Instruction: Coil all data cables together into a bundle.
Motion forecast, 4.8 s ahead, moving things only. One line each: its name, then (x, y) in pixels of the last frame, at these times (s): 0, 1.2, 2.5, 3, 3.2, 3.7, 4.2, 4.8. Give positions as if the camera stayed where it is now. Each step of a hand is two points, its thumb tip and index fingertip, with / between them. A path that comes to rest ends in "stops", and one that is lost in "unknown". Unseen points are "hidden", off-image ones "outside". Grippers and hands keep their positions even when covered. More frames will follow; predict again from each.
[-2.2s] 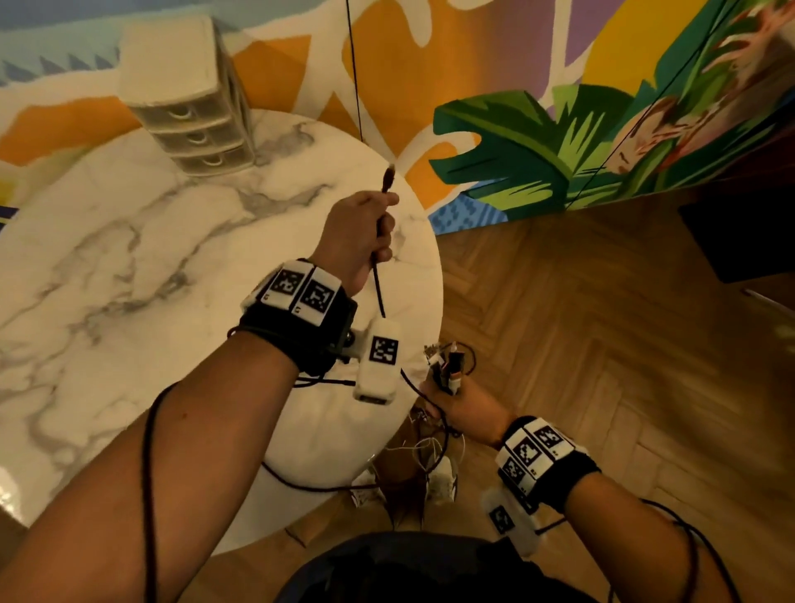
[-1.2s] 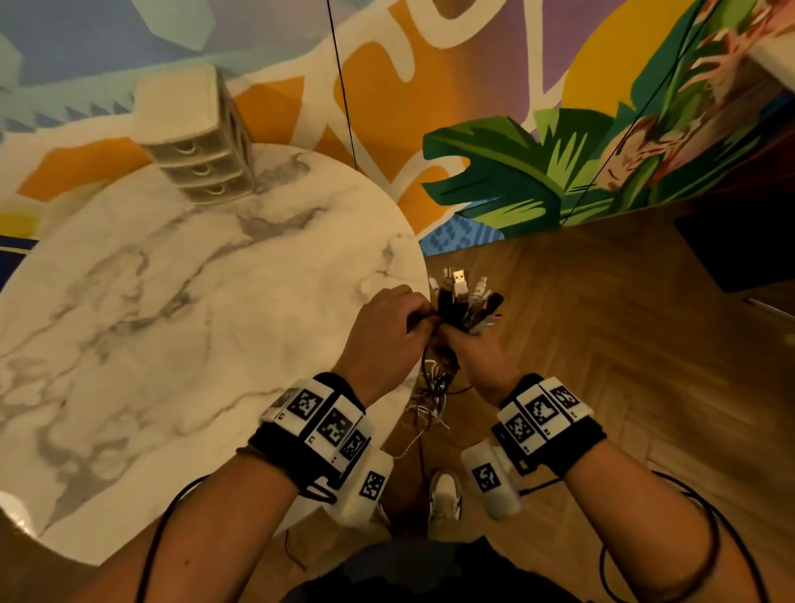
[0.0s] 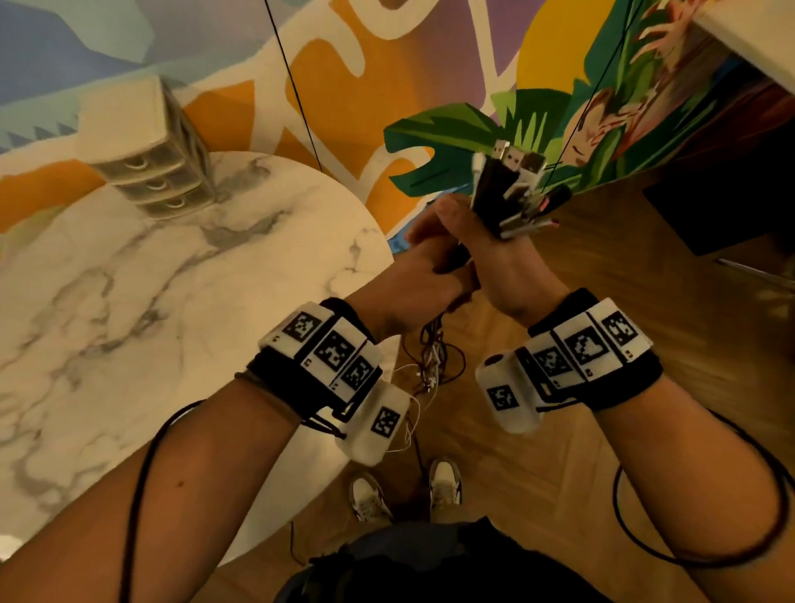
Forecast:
bundle of black and white data cables: (491, 218) (493, 244) (454, 154) (458, 151) (467, 140) (494, 131) (475, 198) (415, 200)
left hand: (485, 268)/(493, 256) (477, 224)/(461, 241) outside outside outside (502, 135)/(502, 139) (482, 218)/(482, 214) (446, 153)/(439, 175)
right hand: (443, 203)/(418, 228) (468, 288)/(492, 307) (477, 336)/(487, 353) (501, 303)/(506, 325) (523, 277)/(526, 294) (508, 315)/(513, 300) (458, 241)/(454, 236) (470, 320)/(482, 307)

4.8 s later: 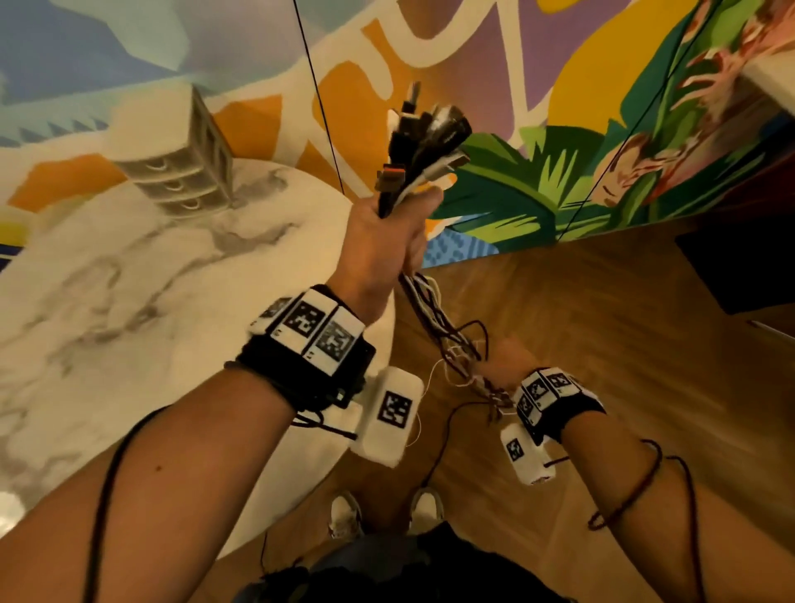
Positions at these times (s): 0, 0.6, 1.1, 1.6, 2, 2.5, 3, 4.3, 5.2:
bundle of black and white data cables: (410, 236) (377, 260) (322, 299) (317, 291) (317, 313) (322, 319) (330, 302) (317, 324) (267, 231)
left hand: (433, 201)/(417, 225) (418, 239)/(385, 262) (365, 302)/(354, 313) (348, 304)/(348, 301) (353, 316)/(354, 301) (358, 320)/(357, 302) (360, 313)/(365, 295) (356, 314)/(354, 304) (286, 195)/(260, 246)
right hand: (459, 361)/(475, 348) (374, 337)/(397, 357) (257, 195)/(264, 198) (275, 162)/(260, 182) (275, 249)/(262, 250) (253, 246)/(268, 260) (287, 200)/(263, 251) (238, 217)/(248, 258) (310, 290)/(316, 297)

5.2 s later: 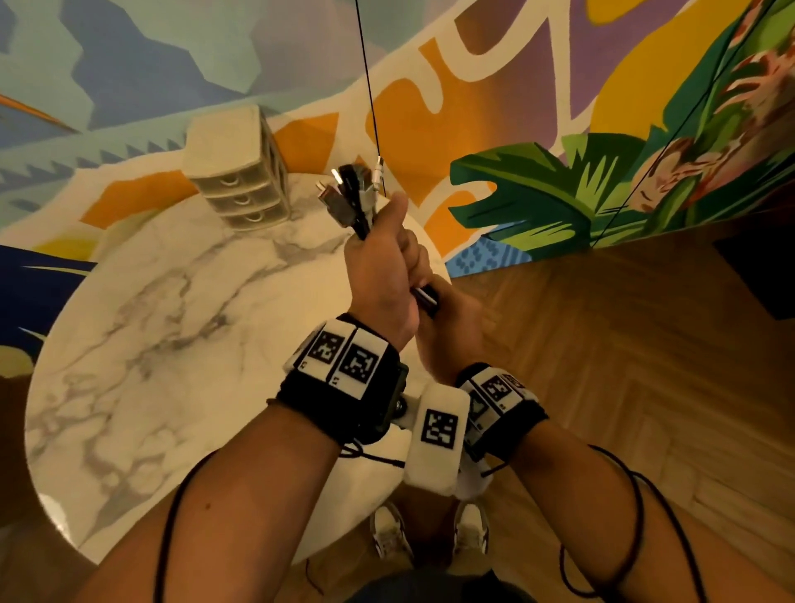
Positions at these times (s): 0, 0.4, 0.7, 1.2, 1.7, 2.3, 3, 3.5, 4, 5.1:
bundle of black and white data cables: (379, 236) (349, 231) (339, 271) (365, 325) (371, 329) (391, 311) (359, 308) (363, 307) (355, 295) (355, 270)
left hand: (406, 201)/(386, 249) (316, 168)/(325, 206) (258, 180)/(269, 232) (351, 380)/(352, 373) (337, 353)/(372, 279) (366, 305)/(367, 285) (366, 320)/(367, 306) (344, 324)/(363, 299) (396, 282)/(402, 302) (374, 251)/(374, 262)

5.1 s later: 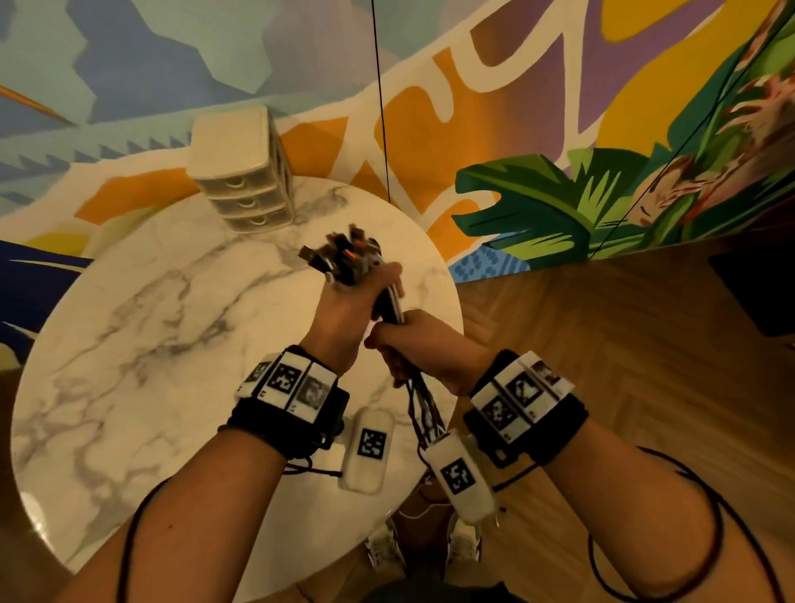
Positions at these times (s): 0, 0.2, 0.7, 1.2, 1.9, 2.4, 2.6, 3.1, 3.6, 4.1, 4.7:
bundle of black and white data cables: (373, 288) (359, 276) (359, 281) (350, 276) (354, 308) (357, 281) (350, 271) (336, 274) (416, 425) (395, 406) (402, 345)
left hand: (392, 269)/(393, 281) (381, 245)/(374, 278) (367, 253)/(358, 293) (359, 248)/(343, 288) (374, 290)/(341, 331) (388, 242)/(393, 267) (389, 229)/(401, 263) (309, 206)/(321, 261) (417, 462)/(425, 440) (390, 457)/(381, 435) (396, 354)/(400, 331)
right hand: (368, 341)/(392, 353) (360, 349)/(387, 366) (362, 366)/(387, 379) (361, 364)/(387, 375) (466, 404)/(474, 412) unknown

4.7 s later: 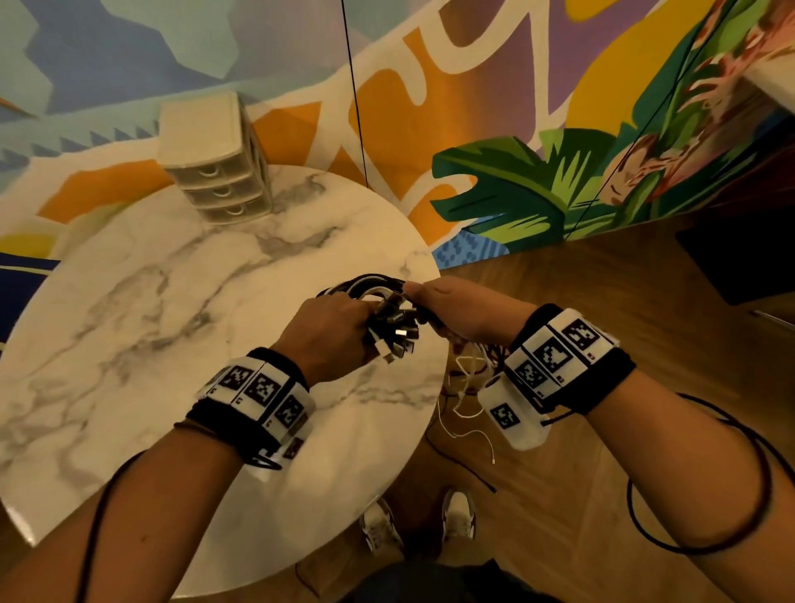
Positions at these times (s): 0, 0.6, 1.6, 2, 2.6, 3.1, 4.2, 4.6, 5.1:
bundle of black and white data cables: (388, 318) (390, 299) (381, 304) (371, 316) (373, 290) (372, 281) (369, 311) (377, 321) (377, 320)
left hand: (382, 328)/(386, 306) (412, 287)/(403, 333) (406, 262)/(409, 278) (408, 308)/(405, 300) (384, 285)/(377, 295) (380, 279)/(360, 288) (370, 291)/(373, 310) (387, 298)/(390, 313) (389, 295)/(396, 315)
right hand: (404, 279)/(422, 321) (413, 282)/(410, 319) (391, 336)/(388, 323) (352, 376)/(349, 380) (398, 372)/(410, 382) (407, 347)/(414, 359) (386, 237)/(380, 287) (379, 235)/(401, 279) (371, 239)/(387, 292)

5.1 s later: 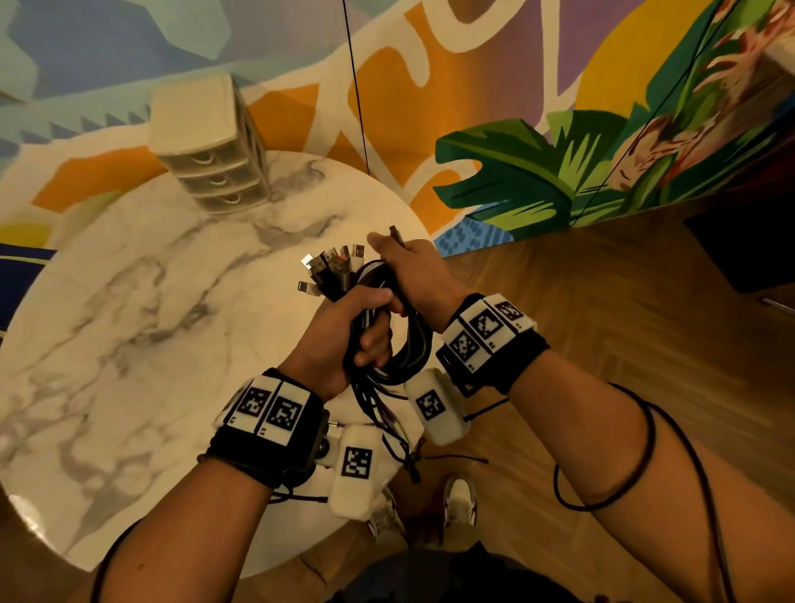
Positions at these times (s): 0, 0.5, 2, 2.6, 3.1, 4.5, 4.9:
bundle of black and white data cables: (376, 317) (374, 313) (380, 307) (362, 283) (352, 292) (344, 296) (349, 303)
left hand: (388, 292)/(397, 313) (386, 291)/(393, 316) (403, 321)/(400, 305) (382, 269)/(385, 270) (372, 277)/(385, 261) (375, 295)/(385, 279) (364, 299)/(371, 300)
right hand: (370, 232)/(387, 288) (399, 243)/(392, 302) (411, 286)/(420, 303) (389, 265)/(365, 289) (373, 282)/(362, 282) (365, 316)/(366, 291) (369, 284)/(375, 257)

